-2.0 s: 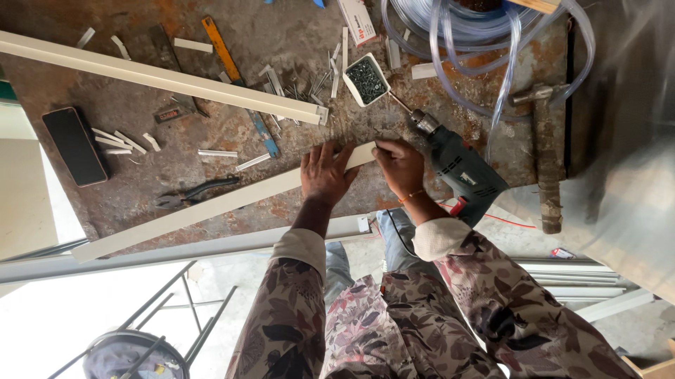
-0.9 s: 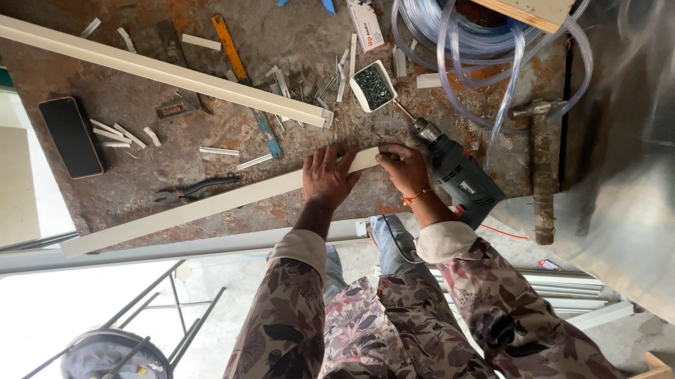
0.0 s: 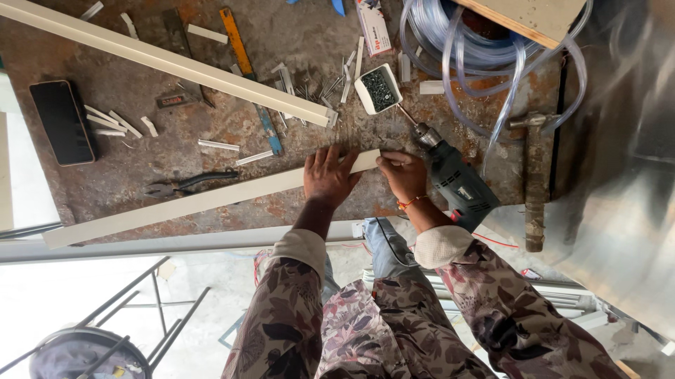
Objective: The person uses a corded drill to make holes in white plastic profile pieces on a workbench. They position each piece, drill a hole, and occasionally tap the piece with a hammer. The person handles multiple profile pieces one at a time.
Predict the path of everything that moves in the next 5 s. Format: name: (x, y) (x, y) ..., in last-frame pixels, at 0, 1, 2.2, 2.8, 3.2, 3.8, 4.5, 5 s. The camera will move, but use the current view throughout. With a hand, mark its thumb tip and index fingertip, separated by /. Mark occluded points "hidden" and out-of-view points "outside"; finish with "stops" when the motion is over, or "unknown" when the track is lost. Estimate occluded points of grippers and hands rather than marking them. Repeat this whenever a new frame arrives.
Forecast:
small dark screw: hidden hidden hidden (408, 98) hidden hidden (395, 99) (393, 98)
right hand: (376, 158)/(378, 153) (390, 145)/(389, 139) (369, 106)/(367, 94) (414, 103)/(411, 94) (383, 95)/(399, 78) (387, 105)/(399, 83) (394, 106)/(406, 83) (484, 216)/(465, 218)

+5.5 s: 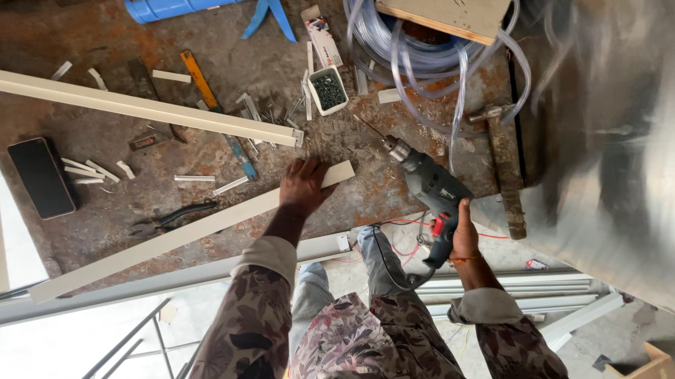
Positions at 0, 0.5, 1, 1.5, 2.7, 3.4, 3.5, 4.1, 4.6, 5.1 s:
dark green corded drill: (435, 187) (501, 248) (453, 207) (416, 187) (379, 172) (376, 174) (381, 173) stops
small dark screw: (356, 117) (345, 144) (326, 188) (313, 185) (299, 179) (282, 172) stops
right hand: (469, 200)/(439, 209) (560, 281)/(495, 240) (500, 237)/(503, 192) (464, 211)/(476, 175) (441, 205)/(422, 140) (444, 211)/(409, 145) (448, 210)/(413, 145) (452, 205)/(417, 145) (448, 204)/(413, 143) (455, 203)/(418, 144)

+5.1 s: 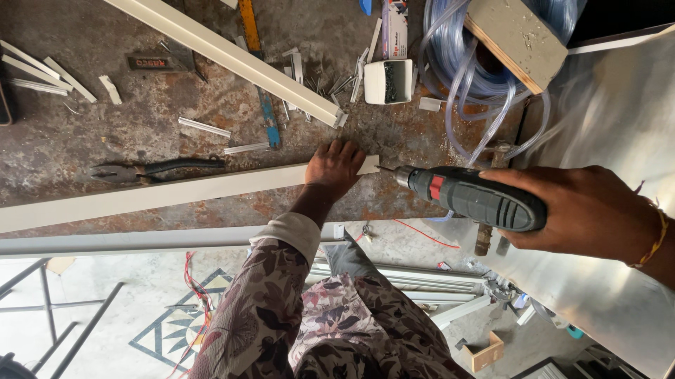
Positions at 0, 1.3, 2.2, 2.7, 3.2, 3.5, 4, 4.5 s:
long white plastic profile: (179, 192) (178, 191) (179, 192) (177, 194) (178, 194) (192, 196) (216, 191) (234, 193)
dark green corded drill: (481, 198) (480, 196) (477, 196) (471, 201) (471, 197) (497, 224) (463, 242) (462, 240)
left hand: (359, 167)/(358, 155) (358, 168)/(358, 154) (355, 164)/(359, 153) (356, 165)/(362, 152) (362, 172)/(360, 149) (361, 177)/(375, 154) (363, 161)/(373, 155) (368, 182)/(381, 141)
right hand: (509, 235)/(487, 173) (518, 232)/(483, 169) (521, 231)/(478, 167) (515, 228)/(464, 174) (507, 233)/(474, 171) (510, 253)/(506, 225) (478, 264)/(462, 247) (478, 265)/(460, 248)

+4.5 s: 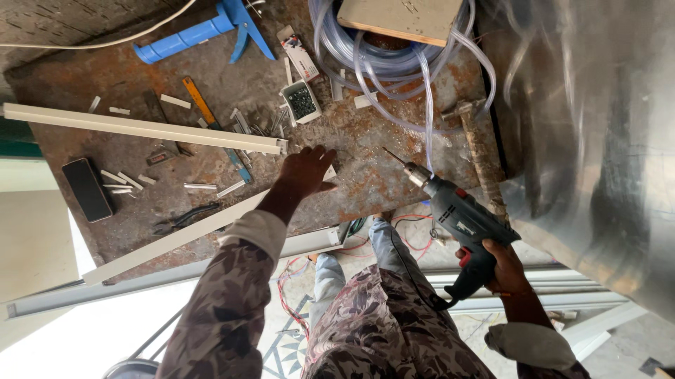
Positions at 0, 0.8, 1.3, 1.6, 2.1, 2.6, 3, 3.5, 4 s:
dark green corded drill: (466, 219) (478, 231) (466, 222) (463, 222) (461, 224) (459, 232) (446, 244) (435, 249) (433, 250)
small dark screw: hidden hidden hidden hidden hidden hidden (333, 204) (326, 214) (322, 214)
left hand: (333, 187)/(332, 150) (310, 124)/(301, 111) (309, 123)/(303, 115) (307, 119)/(303, 116) (344, 166)/(340, 171) (351, 194)/(353, 193) (325, 200)/(334, 208) (322, 209)/(326, 219) (318, 207)/(323, 219)
right hand: (487, 242)/(472, 228) (498, 256)/(484, 238) (485, 247)/(472, 232) (482, 245)/(469, 230) (483, 251)/(469, 233) (482, 256)/(465, 244) (468, 270)/(456, 256) (460, 281)/(454, 241) (457, 283)/(450, 239)

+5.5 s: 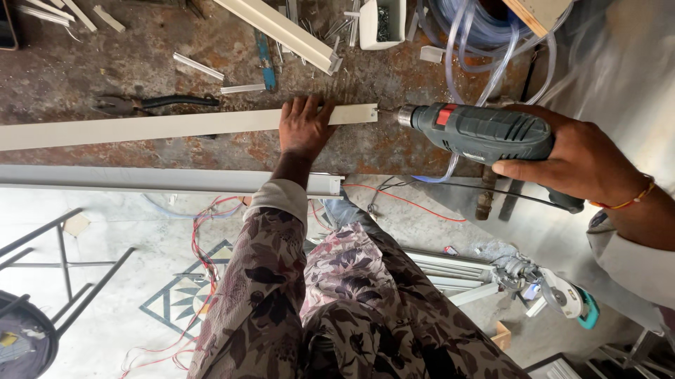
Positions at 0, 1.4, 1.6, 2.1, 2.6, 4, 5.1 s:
long white plastic profile: (174, 126) (181, 126) (178, 126) (180, 126) (181, 125) (201, 123) (325, 304)
dark green corded drill: (485, 135) (462, 122) (464, 118) (465, 115) (460, 113) (449, 134) hidden
small dark screw: (378, 111) (362, 103) (363, 102) (363, 101) (362, 101) hidden hidden
left hand: (338, 124)/(333, 97) (345, 127)/(333, 102) (345, 126)/(333, 101) (344, 129)/(334, 101) (343, 127)/(335, 102) (209, 154)/(215, 111) (290, 277)/(296, 258)
right hand: (499, 172)/(501, 113) (488, 158)/(472, 96) (492, 156)/(476, 93) (495, 148)/(470, 86) (497, 145)/(464, 85) (456, 143)/(452, 148) outside

